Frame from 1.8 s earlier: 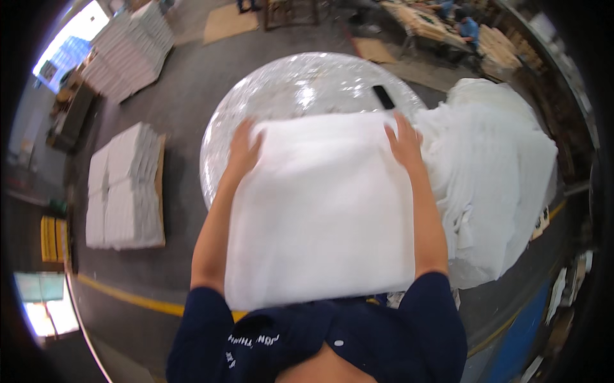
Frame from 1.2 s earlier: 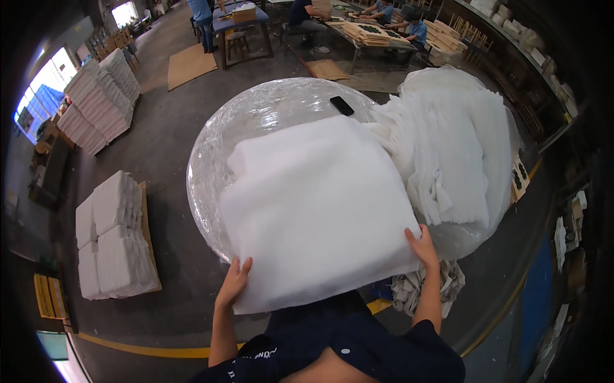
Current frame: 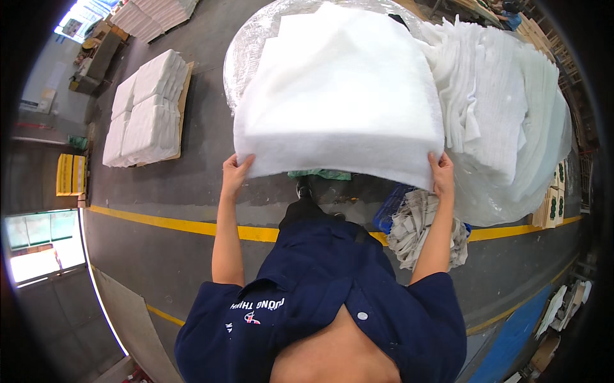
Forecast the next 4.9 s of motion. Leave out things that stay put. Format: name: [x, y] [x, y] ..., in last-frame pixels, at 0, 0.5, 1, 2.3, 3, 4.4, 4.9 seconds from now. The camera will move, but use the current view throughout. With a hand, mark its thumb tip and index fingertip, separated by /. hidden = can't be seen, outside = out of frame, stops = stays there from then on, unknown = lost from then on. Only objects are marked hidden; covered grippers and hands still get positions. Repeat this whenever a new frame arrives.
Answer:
white batting sheet: [338, 96] [342, 86] [343, 82] [335, 73] [340, 79] [336, 77] [334, 75]
left hand: [253, 154]/[253, 150] [270, 169]/[262, 182] [322, 160]/[330, 150] [303, 13]/[292, 9] [296, 23]/[285, 39] [300, 34]/[283, 47] [272, 61]/[260, 64]
right hand: [428, 151]/[427, 146] [430, 158]/[437, 162] [394, 140]/[391, 137] [364, 17]/[374, 12] [378, 22]/[394, 32] [384, 36]/[399, 50] [411, 72]/[426, 82]

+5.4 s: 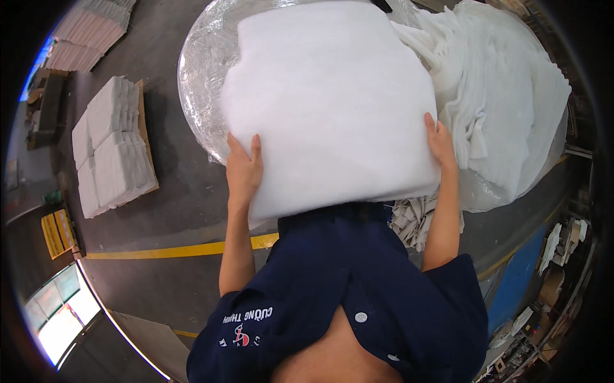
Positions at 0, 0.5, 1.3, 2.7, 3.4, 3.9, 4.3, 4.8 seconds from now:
white batting sheet: [328, 103] [333, 109] [359, 127] [369, 110] stops
beige fabric cushion cover: hidden hidden hidden [440, 223] [433, 226] [433, 229] [434, 228] [465, 237]
left hand: [255, 136]/[235, 135] [259, 180]/[235, 155] [271, 196]/[243, 171] [378, 206]/[376, 206] [421, 215]/[417, 213] [421, 216]/[413, 210] [443, 219]/[440, 216] [482, 227]/[478, 219]
right hand: [427, 113]/[428, 126] [434, 151]/[439, 153] [416, 182]/[419, 171] [435, 203]/[433, 203] [438, 231]/[438, 229] [474, 233]/[474, 235] [423, 226]/[418, 229] [451, 238]/[443, 233]

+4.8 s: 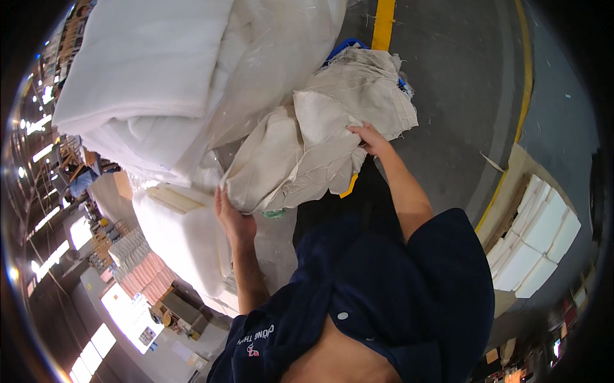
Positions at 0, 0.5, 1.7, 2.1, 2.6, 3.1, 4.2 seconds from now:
beige fabric cushion cover: [293, 153] [259, 157] [254, 258] [257, 301] [292, 329] [262, 345] [246, 357]
left hand: [223, 188]/[227, 176] [154, 235]/[152, 215] [220, 299]/[200, 290] [242, 345]/[231, 343] [263, 364]/[253, 362] [266, 374]/[250, 377] [239, 365]/[236, 364]
right hand: [347, 124]/[351, 121] [359, 39]/[352, 44] [322, 200]/[332, 190] [298, 228]/[296, 223] [321, 248]/[322, 247] [275, 286]/[278, 286] [190, 359]/[184, 358]

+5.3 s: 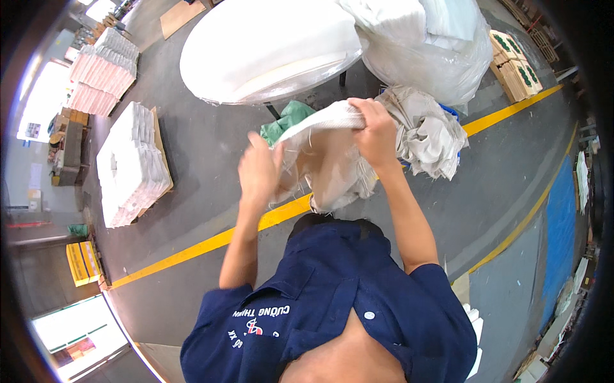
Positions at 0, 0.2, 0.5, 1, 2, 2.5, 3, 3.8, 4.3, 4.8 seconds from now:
beige fabric cushion cover: [326, 153] [304, 163] [304, 178] [253, 189] [199, 4] outside [243, 5] [266, 40] [262, 32] [261, 38]
left hand: [281, 149]/[271, 144] [304, 167]/[323, 168] [262, 175]/[276, 167] [222, 203]/[223, 177] [86, 112]/[79, 87] outside [164, 67]/[170, 63] [209, 98]/[215, 98] [195, 37]/[194, 38] [206, 15]/[207, 21]
right hand: [352, 122]/[351, 105] [318, 159]/[312, 146] [328, 203]/[329, 198] [292, 178]/[279, 187] outside unknown

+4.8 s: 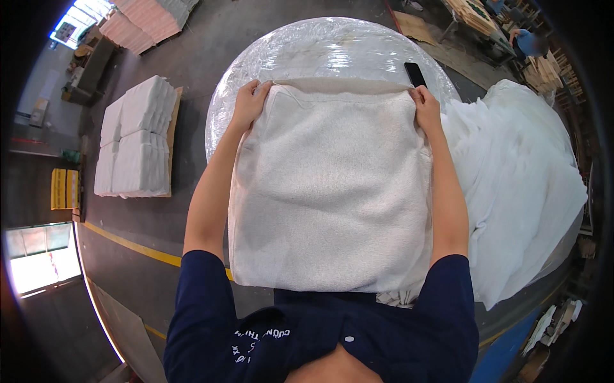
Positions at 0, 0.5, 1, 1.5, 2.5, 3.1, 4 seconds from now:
beige fabric cushion cover: [331, 187] [339, 191] [343, 186] [341, 187] [336, 185] [334, 189] [340, 205]
left hand: [272, 83]/[271, 90] [285, 102]/[286, 107] [287, 102]/[287, 109] [262, 112]/[265, 121] [288, 125]/[267, 123] [336, 100]/[320, 89] [252, 160]/[249, 161]
right hand: [411, 88]/[413, 94] [406, 111]/[406, 111] [419, 118]/[418, 122] [434, 133]/[428, 139] [408, 138]/[420, 146] [369, 99]/[374, 91] [430, 175]/[433, 176]

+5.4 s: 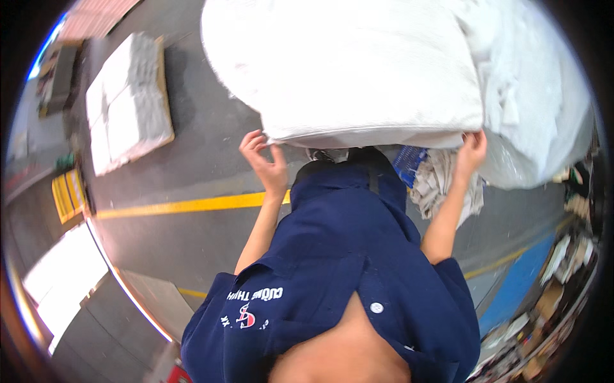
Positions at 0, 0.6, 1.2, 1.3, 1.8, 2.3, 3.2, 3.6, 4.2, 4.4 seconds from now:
beige fabric cushion cover: [360, 62] [352, 62] [344, 40] [334, 37] [350, 39] [349, 39] [346, 37] [344, 47] [349, 48] [345, 45]
left hand: [273, 142]/[259, 132] [276, 148]/[266, 135] [240, 119]/[254, 107] [217, 123]/[237, 106] [260, 78]/[248, 58] outside outside outside outside outside
right hand: [472, 131]/[478, 127] [490, 122]/[480, 118] [492, 101]/[477, 101] [483, 103]/[468, 106] [429, 90]/[447, 73] [391, 3]/outside outside outside outside outside

